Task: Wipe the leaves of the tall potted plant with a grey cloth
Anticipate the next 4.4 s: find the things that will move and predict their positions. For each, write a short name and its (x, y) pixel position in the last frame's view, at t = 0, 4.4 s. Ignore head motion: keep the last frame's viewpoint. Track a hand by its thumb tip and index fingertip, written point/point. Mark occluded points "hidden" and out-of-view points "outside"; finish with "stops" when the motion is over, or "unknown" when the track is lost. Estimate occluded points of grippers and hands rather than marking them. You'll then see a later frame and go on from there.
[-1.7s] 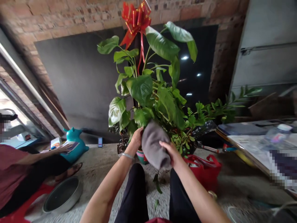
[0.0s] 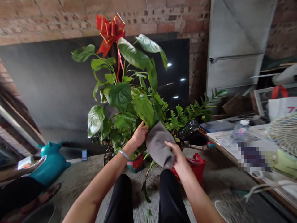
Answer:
grey cloth: (161, 144) (148, 175)
right hand: (165, 141)/(164, 141) (152, 164)/(151, 166)

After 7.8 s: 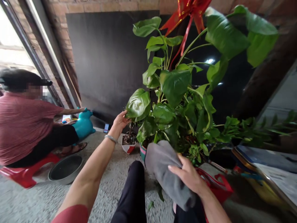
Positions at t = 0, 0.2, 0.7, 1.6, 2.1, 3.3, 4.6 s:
grey cloth: (168, 173) (193, 137) (165, 146) (186, 189) outside (208, 171) (214, 137)
left hand: (126, 111)/(127, 111) (137, 116)/(136, 116) (143, 128)/(137, 130) (205, 117)/(190, 104) (196, 108)/(191, 105) (185, 118)/(179, 119) (180, 120)/(175, 123)
right hand: (172, 165)/(169, 154) (195, 128)/(195, 119) (165, 139)/(167, 127) (192, 181)/(189, 172) outside (218, 158)/(213, 153) (228, 139)/(222, 136)

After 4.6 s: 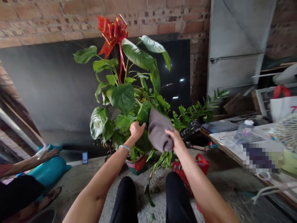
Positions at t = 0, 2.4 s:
grey cloth: (160, 131) (141, 165)
left hand: (143, 125)/(140, 128) (119, 137)/(120, 133)
right hand: (167, 129)/(166, 127) (142, 157)/(144, 156)

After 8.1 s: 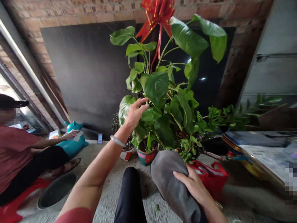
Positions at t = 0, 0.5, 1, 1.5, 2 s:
grey cloth: (173, 185) (155, 109) (161, 107) (194, 181) (195, 129)
left hand: (149, 104)/(148, 100) (138, 102)/(148, 103) (139, 105)/(148, 107) (186, 111)/(181, 107) (174, 111)/(169, 114)
right hand: (174, 169)/(171, 163) (160, 107)/(159, 107) (165, 108)/(163, 108) (195, 167)/(193, 165) (198, 127)/(198, 130)

